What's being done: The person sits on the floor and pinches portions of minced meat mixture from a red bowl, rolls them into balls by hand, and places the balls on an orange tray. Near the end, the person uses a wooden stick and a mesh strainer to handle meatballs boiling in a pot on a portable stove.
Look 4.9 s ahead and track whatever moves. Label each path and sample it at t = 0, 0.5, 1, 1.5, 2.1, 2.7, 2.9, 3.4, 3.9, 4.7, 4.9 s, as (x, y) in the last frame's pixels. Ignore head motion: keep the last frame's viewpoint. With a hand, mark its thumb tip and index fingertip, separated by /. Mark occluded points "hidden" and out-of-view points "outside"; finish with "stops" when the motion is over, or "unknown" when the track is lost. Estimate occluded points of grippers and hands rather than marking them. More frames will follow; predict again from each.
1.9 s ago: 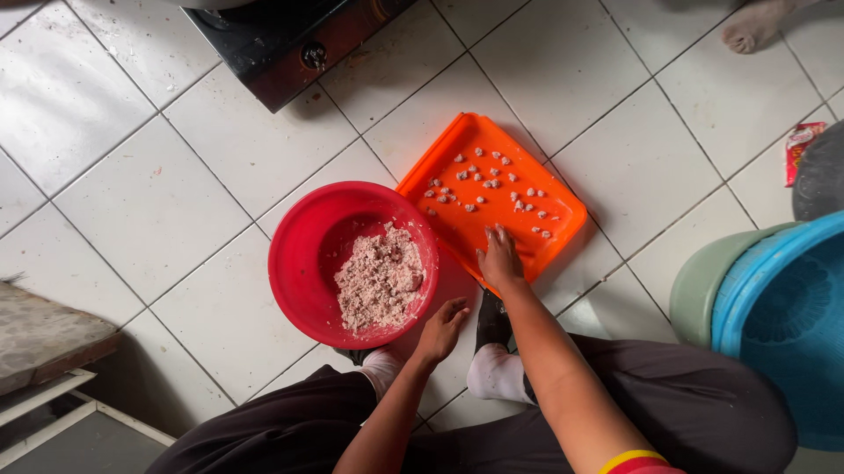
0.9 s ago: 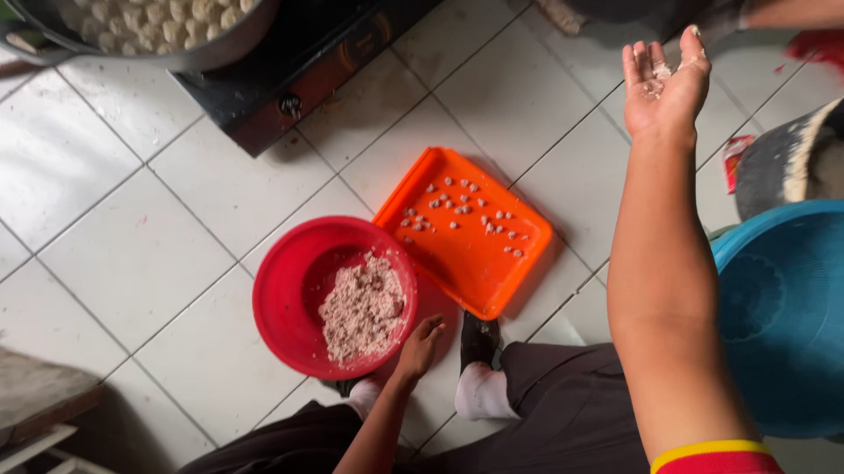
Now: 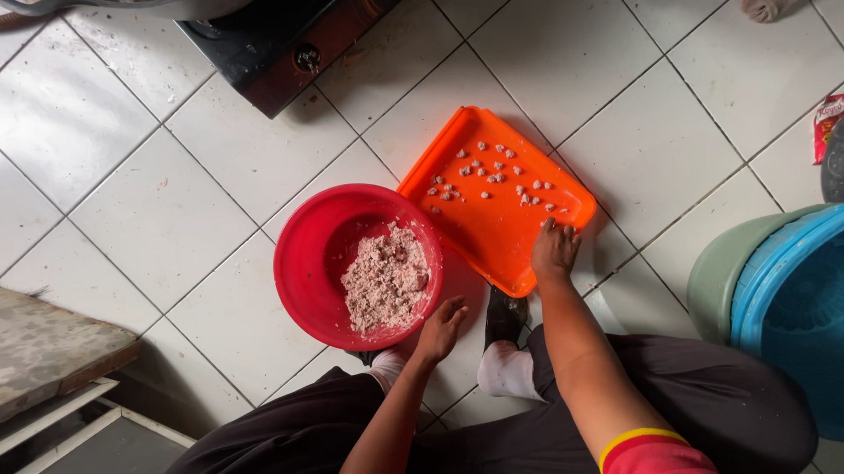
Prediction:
left hand: (467, 305)/(464, 293) (474, 300)/(470, 288) (471, 288)/(468, 275) (470, 301)/(467, 290) (473, 304)/(468, 293) (473, 298)/(468, 288) (473, 298)/(469, 287) (475, 296)/(471, 286) (458, 321)/(455, 296) (479, 342)/(474, 316) (486, 357)/(484, 329)
right hand: (543, 234)/(551, 224) (531, 210)/(528, 210) (624, 84)/(610, 91) (525, 234)/(546, 211) (531, 211)/(525, 215) (517, 228)/(512, 227) (651, 83)/(634, 99) (561, 150)/(556, 153) (527, 216)/(556, 187) (513, 215)/(507, 221) (588, 152)/(572, 152)

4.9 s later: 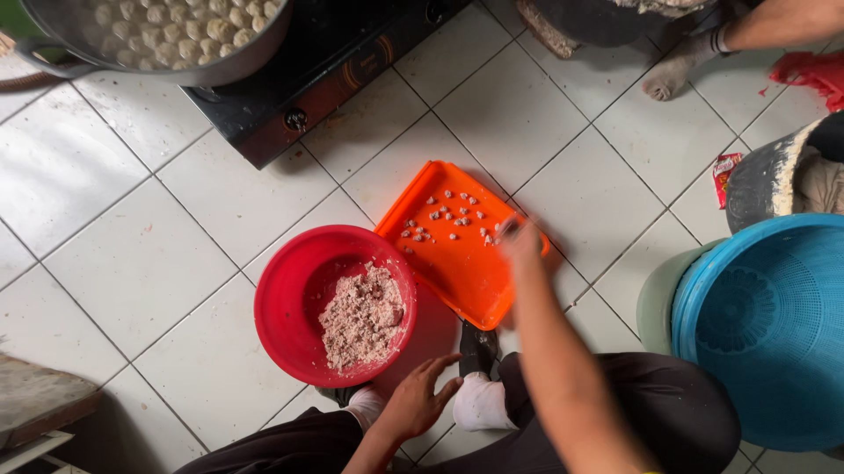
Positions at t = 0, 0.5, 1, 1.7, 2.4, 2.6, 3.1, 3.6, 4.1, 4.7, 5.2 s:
handful of small minced meat pieces: hidden hidden hidden hidden hidden hidden hidden (485, 249) (474, 294) (478, 307) (468, 304)
left hand: (458, 379)/(455, 354) (466, 382)/(461, 355) (460, 398)/(452, 367) (466, 400)/(460, 368) (457, 396)/(453, 368) (457, 395)/(451, 364) (358, 424)/(346, 364) (372, 434)/(365, 383) (423, 470)/(420, 409) (417, 414)/(413, 371) (395, 425)/(387, 380)
right hand: (536, 199)/(523, 199) (520, 197)/(508, 196) (488, 253)/(499, 230) (487, 251)/(482, 251) (615, 33)/(598, 43) (532, 129)/(524, 131) (489, 273)/(498, 259) (478, 247)/(488, 244) (475, 278)/(464, 287) (494, 269)/(489, 289) (436, 305)/(440, 300)

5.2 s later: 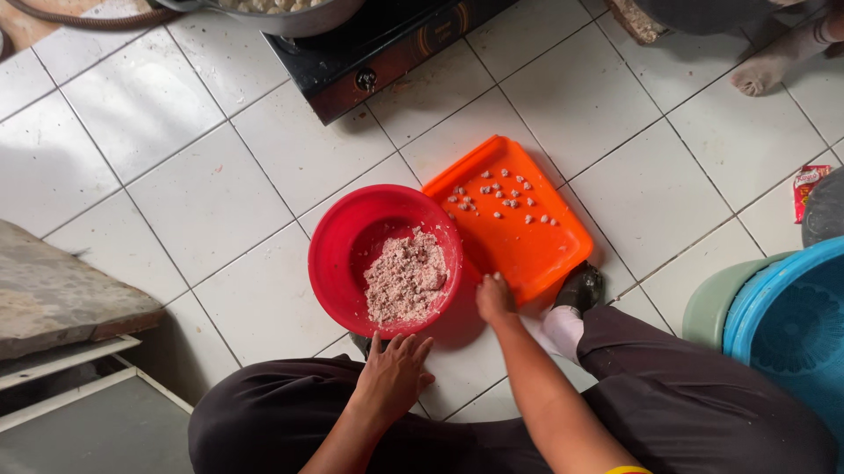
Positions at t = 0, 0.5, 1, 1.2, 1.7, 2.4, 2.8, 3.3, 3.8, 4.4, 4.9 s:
handful of small minced meat pieces: (511, 281) (502, 278) (508, 255) (509, 254) (492, 282) (486, 273) (500, 249) (503, 250) (506, 267) (511, 264) hidden
left hand: (432, 378)/(428, 336) (437, 380)/(436, 337) (438, 378)/(438, 337) (435, 375)/(435, 334) (440, 375)/(438, 334) (403, 121)/(391, 116) (380, 73)/(363, 73) (373, 107)/(368, 76) (387, 298)/(389, 266) (422, 366)/(422, 324) (425, 328)/(421, 263)
right hand: (478, 278)/(481, 275) (510, 244)/(502, 260) (523, 237)/(515, 242) (511, 234)/(511, 238) (494, 264)/(485, 261) (485, 257)/(480, 253) (501, 238)/(494, 235) (506, 235)/(500, 232) (511, 242)/(502, 250) (513, 243)/(513, 235) (587, 150)/(581, 138)

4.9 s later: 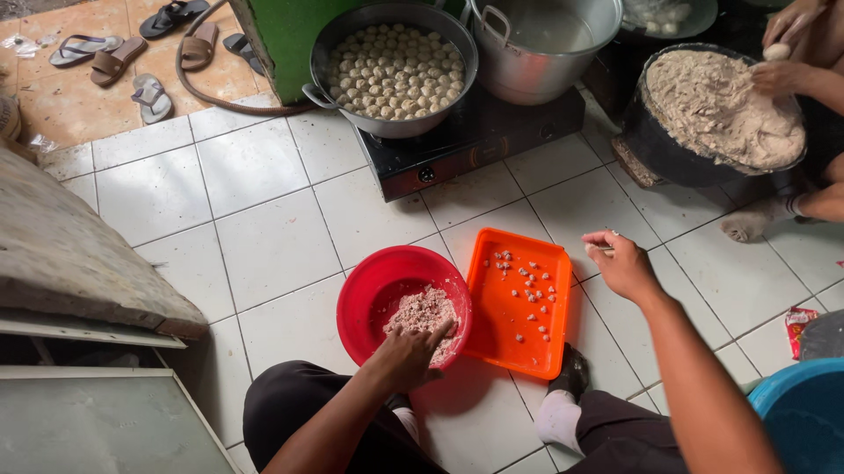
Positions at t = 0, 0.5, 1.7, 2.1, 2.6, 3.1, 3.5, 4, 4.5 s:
left hand: (442, 377)/(449, 318) (419, 378)/(422, 338) (424, 385)/(426, 346) (420, 387)/(423, 348) (421, 392)/(422, 353) (429, 393)/(429, 356) (432, 399)/(434, 357) (440, 416)/(425, 400) (426, 426)/(412, 407)
right hand: (591, 251)/(588, 242) (632, 285)/(626, 273) (664, 237)/(666, 231) (674, 262)/(677, 255) (651, 260)/(653, 256) (507, 222)/(496, 181) (523, 194)/(523, 162) (426, 319)/(417, 316) (410, 340)/(417, 328)

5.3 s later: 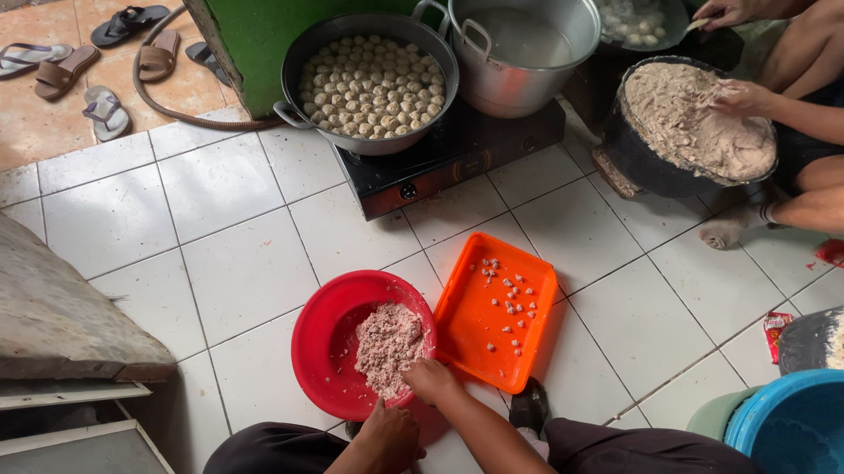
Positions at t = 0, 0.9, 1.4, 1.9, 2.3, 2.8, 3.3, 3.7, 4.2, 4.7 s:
left hand: (420, 458)/(406, 437) (421, 455)/(412, 430) (416, 450)/(405, 435) (411, 448)/(398, 435) (406, 450)/(393, 436) (399, 441)/(393, 434) (415, 455)/(403, 440) (411, 454)/(400, 437) (400, 447)/(390, 443) (392, 436)/(387, 427)
right hand: (403, 377)/(402, 377) (393, 391)/(393, 383) (408, 349)/(399, 342) (614, 223)/(612, 215) (649, 298)/(643, 289) (648, 327)/(640, 317) (460, 347)/(455, 344) (474, 308)/(468, 302) (741, 236)/(749, 226) (726, 180)/(796, 149)

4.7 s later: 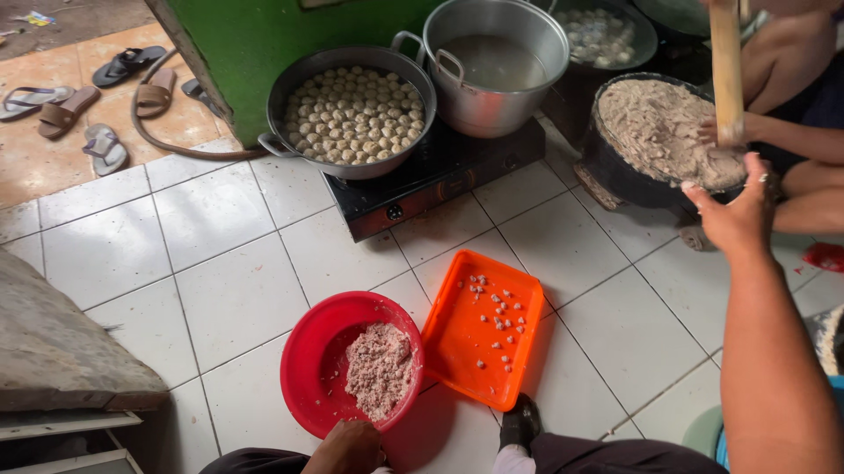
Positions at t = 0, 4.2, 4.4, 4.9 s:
mesh strainer with wooden handle: (725, 66) (369, 143) (400, 157) (699, 370)
scoop of boiled meatballs: hidden (326, 98) (358, 98) (657, 262)
right hand: (690, 193)/(753, 161) (403, 180)/(396, 186) (441, 196)/(429, 203) outside

